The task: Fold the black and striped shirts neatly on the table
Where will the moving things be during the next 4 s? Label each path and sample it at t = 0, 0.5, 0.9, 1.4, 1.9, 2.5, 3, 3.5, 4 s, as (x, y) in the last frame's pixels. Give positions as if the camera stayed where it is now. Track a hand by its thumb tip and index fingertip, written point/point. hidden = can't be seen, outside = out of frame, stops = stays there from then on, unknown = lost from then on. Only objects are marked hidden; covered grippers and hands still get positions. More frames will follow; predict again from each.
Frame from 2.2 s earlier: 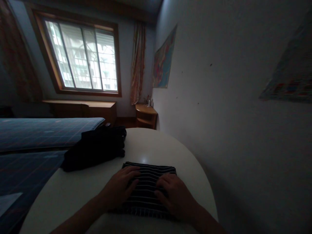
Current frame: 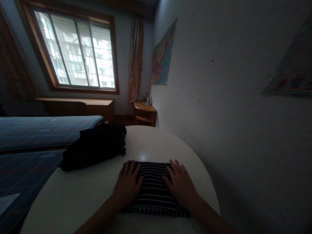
black and white striped shirt: (152, 188) (149, 183) (164, 156) (171, 141) (172, 139) stops
black shirt: (103, 145) (103, 145) (103, 145) (103, 145) (103, 145) (103, 145) (103, 145) (106, 144) (119, 138)
left hand: (142, 177)/(139, 165) (128, 169)/(127, 161) (131, 174)/(128, 163) (130, 175)/(128, 164) (130, 175)/(128, 164) (130, 174)/(128, 163) (119, 140)/(116, 133) (112, 139)/(113, 137) (119, 128)/(121, 126)
right hand: (161, 177)/(164, 167) (141, 215)/(136, 186) (151, 165)/(154, 154) (157, 141)/(163, 138) (158, 138)/(163, 134) (149, 161)/(152, 152) (149, 162)/(152, 153) unknown

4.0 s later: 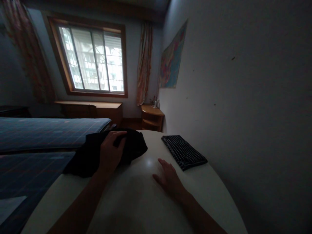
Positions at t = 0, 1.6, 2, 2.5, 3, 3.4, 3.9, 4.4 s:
black shirt: (124, 147) (153, 177) (150, 174) (155, 171) (169, 169) (159, 185) (156, 186) (153, 179)
left hand: (124, 136)/(126, 133) (109, 157)/(110, 157) (121, 159)/(121, 155) (102, 163)/(106, 162) (114, 170)/(113, 169) (156, 173)/(157, 155) (153, 167)/(155, 166) (147, 158)/(148, 146)
right hand: (154, 176)/(157, 159) (184, 161)/(190, 149) (147, 195)/(148, 173) (170, 171)/(168, 167) (184, 160)/(183, 156) (166, 183)/(163, 169) (167, 187)/(167, 157) (170, 159)/(170, 156)

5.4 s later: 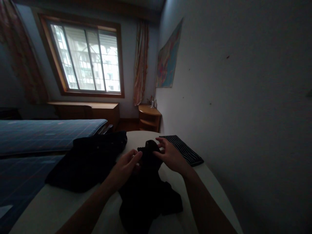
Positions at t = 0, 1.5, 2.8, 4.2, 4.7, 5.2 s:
black shirt: (147, 185) (147, 182) (143, 174) (138, 174) (138, 174) (136, 160)
left hand: (143, 153)/(140, 160) (136, 148)/(135, 145) (125, 146)/(125, 141) (123, 155)/(117, 145) (120, 165)/(122, 161) unknown
right hand: (153, 153)/(154, 140) (159, 154)/(159, 144) (165, 145)/(162, 141) (158, 164)/(159, 162) (160, 161)/(159, 160) (175, 141)/(178, 135)

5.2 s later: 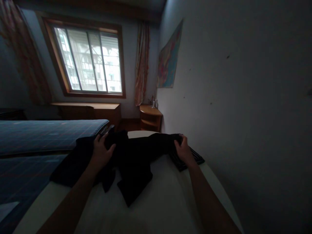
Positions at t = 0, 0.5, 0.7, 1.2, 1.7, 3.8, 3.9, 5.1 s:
black shirt: (137, 159) (139, 164) (141, 164) (139, 153) (143, 162) (151, 194) (151, 198) (152, 206)
right hand: (175, 140)/(179, 135) (163, 165)/(163, 158) (159, 173)/(156, 165) (178, 138)/(176, 136) (161, 163)/(162, 145) (200, 183)/(196, 171) (201, 188)/(196, 175) outside

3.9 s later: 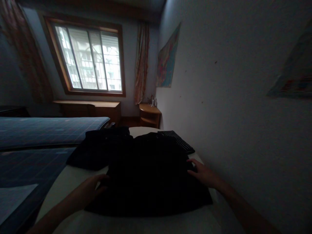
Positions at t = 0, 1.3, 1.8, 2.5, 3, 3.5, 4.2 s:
right hand: (189, 170)/(186, 161) (185, 228)/(179, 227) outside/(170, 231) (156, 222)/(149, 207) (152, 231)/(152, 224) (150, 145)/(149, 141) (151, 146)/(152, 146)

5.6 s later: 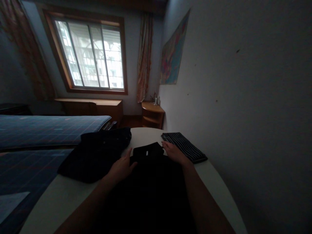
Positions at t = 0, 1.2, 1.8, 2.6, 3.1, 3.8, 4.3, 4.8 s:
black shirt: (148, 192) (149, 189) (149, 189) (149, 191) (148, 184) (151, 187) (151, 190) (151, 197)
left hand: (135, 162)/(131, 148) (127, 150)/(129, 147) (125, 152)/(122, 155) (131, 161)/(136, 157) (140, 141)/(138, 140) (144, 150)/(144, 149) (157, 168)/(154, 159) (157, 168)/(153, 158)

